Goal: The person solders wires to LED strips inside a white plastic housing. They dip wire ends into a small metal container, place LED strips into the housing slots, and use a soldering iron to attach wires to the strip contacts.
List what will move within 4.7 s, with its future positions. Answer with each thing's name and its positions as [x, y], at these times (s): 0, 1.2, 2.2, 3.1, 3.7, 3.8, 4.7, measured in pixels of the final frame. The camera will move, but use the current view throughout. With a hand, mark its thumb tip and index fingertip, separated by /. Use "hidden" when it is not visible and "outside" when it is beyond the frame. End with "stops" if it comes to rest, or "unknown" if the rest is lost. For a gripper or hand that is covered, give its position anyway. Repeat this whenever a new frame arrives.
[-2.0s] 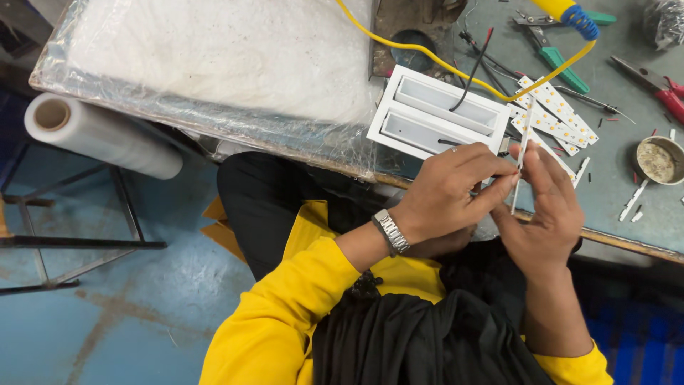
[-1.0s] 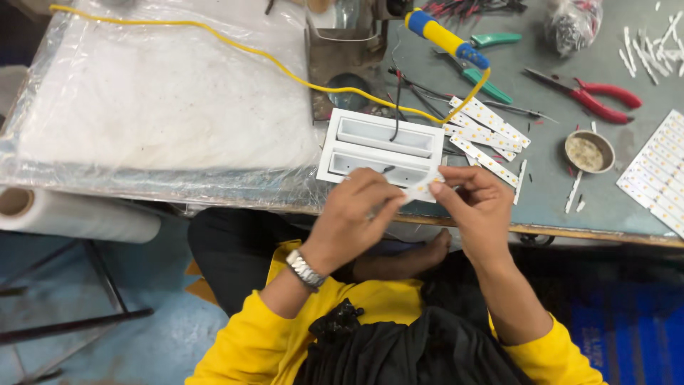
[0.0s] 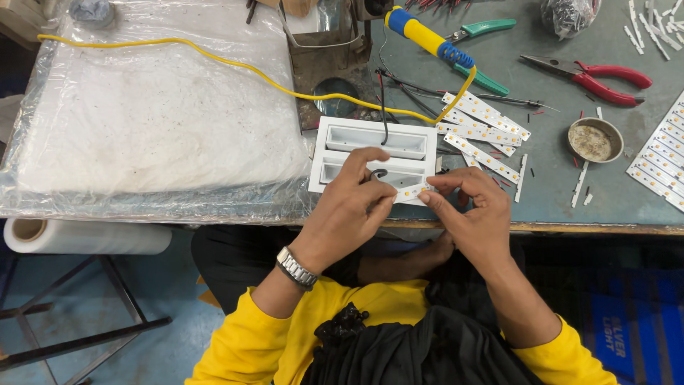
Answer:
short black wire with red tip: [379, 173] [377, 176] [370, 179] [358, 203] stops
left hand: [389, 203]/[390, 194] [387, 208]/[379, 199] [385, 197]/[379, 197] [383, 213]/[374, 212] stops
right hand: [423, 196]/[432, 181] [418, 205]/[424, 185] [416, 177]/[418, 160] [417, 194]/[421, 177] stops

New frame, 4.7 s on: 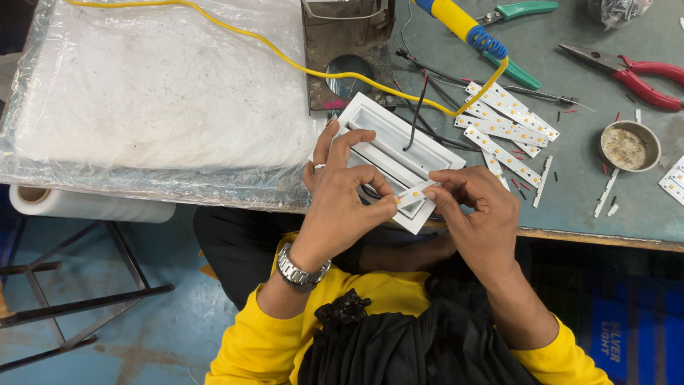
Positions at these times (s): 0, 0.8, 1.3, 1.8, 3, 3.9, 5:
white LED strip: [402, 199] [403, 195] [410, 191] [414, 188] [415, 193] stops
yellow and blue soldering iron: [453, 17] [453, 17] [453, 17] [463, 3] [644, 198] [604, 223] [678, 168]
short black wire with red tip: [366, 195] [370, 188] [375, 183] [379, 181] [379, 186] stops
left hand: [391, 209]/[383, 204] [390, 203]/[384, 200] [396, 199]/[386, 198] [400, 199]/[388, 197] [400, 204]/[390, 201] [401, 204]/[391, 201] [407, 203]/[393, 200]
right hand: [427, 189]/[435, 176] [427, 187]/[435, 171] [458, 159]/[461, 133] [424, 9]/outside [636, 190]/[619, 188] [557, 215]/[563, 189] outside/[659, 166]

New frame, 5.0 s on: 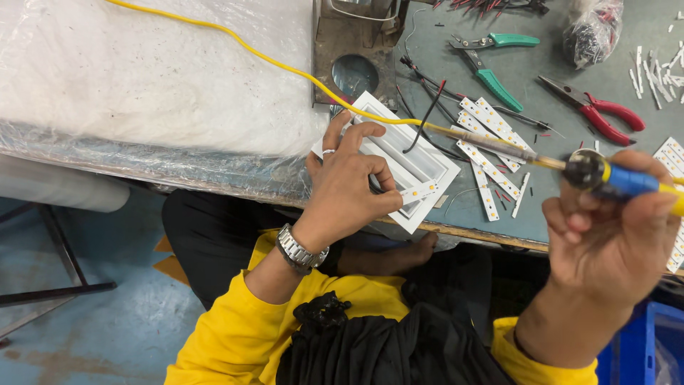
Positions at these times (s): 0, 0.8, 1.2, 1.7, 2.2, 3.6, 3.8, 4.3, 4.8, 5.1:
white LED strip: [408, 196] [408, 195] [408, 195] [407, 194] [407, 193] [413, 194] [412, 194] [417, 208] [379, 229] [379, 229]
yellow and blue soldering iron: [647, 188] [595, 268] [589, 267] [596, 268] [594, 266] [526, 10] [532, 16] [483, 23] stops
short black wire with red tip: [425, 118] [425, 118] [425, 118] [425, 118] [425, 118] [425, 118] [425, 118] [425, 118] [433, 113] [442, 121]
short black wire with red tip: [374, 187] [374, 188] [372, 187] [372, 186] [372, 185] [377, 188] [376, 187] [382, 185] [384, 200] [384, 200]
left hand: [395, 207]/[382, 203] [393, 208]/[383, 203] [391, 207]/[382, 203] [390, 205]/[381, 202] [389, 205]/[382, 202] [396, 206]/[384, 203] [395, 206]/[384, 202] [400, 204]/[381, 180] [411, 138]/[415, 114] [429, 130]/[438, 118]
right hand: [675, 210]/[621, 188] [542, 255]/[551, 239] [533, 252]/[543, 226] [532, 251]/[541, 228] [527, 248]/[538, 226] outside/[477, 10] [477, 6]/[474, 12] [449, 84]/[444, 50] [444, 212]/[453, 182] [411, 260]/[420, 230]

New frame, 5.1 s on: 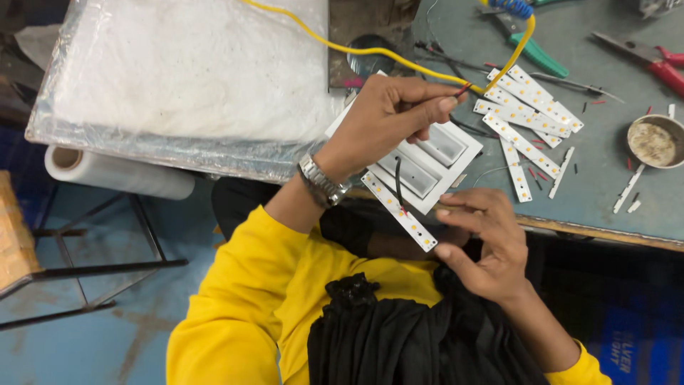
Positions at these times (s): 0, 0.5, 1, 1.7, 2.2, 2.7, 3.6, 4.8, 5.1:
white LED strip: [400, 212] [401, 209] [438, 237] stops
small round metal tin: [655, 141] [655, 141] [655, 141] [655, 141] [655, 141] [553, 177] [508, 167] [517, 167] [507, 169]
short black wire with red tip: [457, 94] [471, 90] [459, 161] [422, 140] stops
left hand: [450, 105]/[464, 92] [468, 101]/[474, 94] [454, 161]/[447, 154] [445, 174]/[442, 169] [448, 187]/[445, 180] [448, 191]/[452, 183] [452, 192]/[445, 191] stops
right hand: [436, 242]/[445, 212] [429, 221]/[430, 201] [494, 182]/[498, 169] [463, 199]/[468, 176] [628, 180]/outside [515, 210]/[650, 145] [471, 201]/[593, 136] [478, 201]/[597, 142] [476, 198]/[579, 150]

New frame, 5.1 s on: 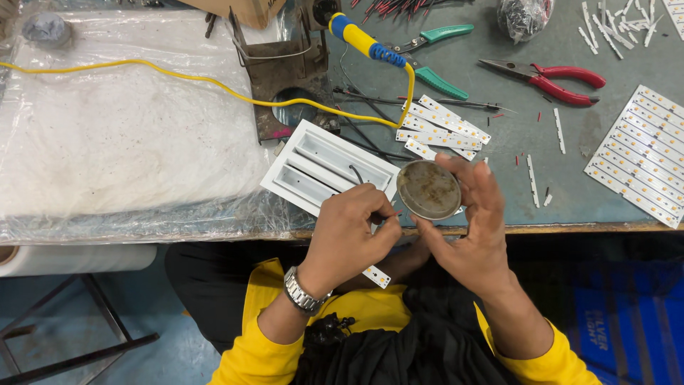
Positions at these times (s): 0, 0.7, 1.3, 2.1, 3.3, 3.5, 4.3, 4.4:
white LED strip: [422, 150] [422, 150] [422, 150] [422, 150] [422, 150] [422, 150] [446, 162] [448, 161]
small round metal tin: [429, 190] [421, 197] [433, 194] [560, 156] stops
short black wire with red tip: [357, 174] [357, 174] [357, 174] [347, 178] [342, 180] [345, 180] [354, 174] [354, 174]
left hand: [394, 221]/[383, 220] [395, 218]/[385, 218] [394, 217]/[383, 218] [345, 211]/[340, 210] [341, 215]/[337, 213] [343, 211]/[342, 208] [353, 208]/[349, 204] [353, 205]/[351, 199]
right hand: [418, 219]/[481, 165] [414, 218]/[473, 184] [423, 219]/[490, 179] [556, 209]/[567, 204] outside [534, 271]/[561, 268] [464, 179]/[467, 150] [469, 177]/[472, 146]

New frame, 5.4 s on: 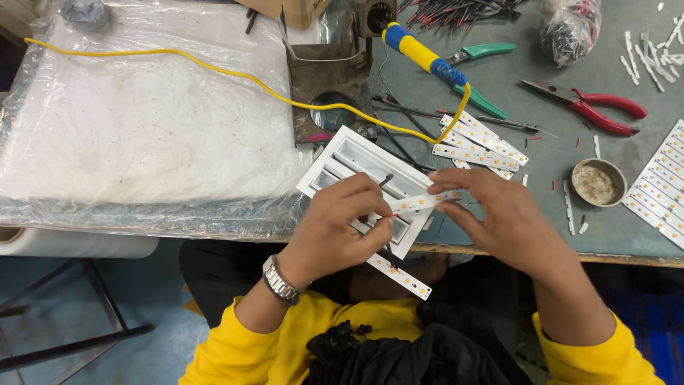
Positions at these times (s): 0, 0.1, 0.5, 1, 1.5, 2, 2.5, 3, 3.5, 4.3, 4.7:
yellow and blue soldering iron: [418, 52] [418, 52] [418, 52] [418, 52] [418, 52] [422, 62] [449, 56] [618, 50] [611, 123] [581, 172] [577, 181]
left hand: [385, 221]/[384, 214] [387, 222]/[385, 216] [387, 223]/[385, 213] [385, 226]/[383, 218] [385, 230]/[379, 223] [388, 230]/[382, 223] [387, 233]/[381, 226] [388, 232]/[382, 226] [378, 238]/[381, 228] [373, 234]/[375, 226] [373, 234]/[369, 229]
right hand: [440, 207]/[440, 180] [433, 207]/[431, 179] [426, 208]/[420, 175] [422, 210]/[414, 174] [433, 203]/[426, 168] [382, 75]/[407, 17] [412, 54]/[425, 42] [646, 67]/[594, 85] [621, 135]/[592, 159] [534, 205]/[530, 195] [527, 217]/[522, 207]

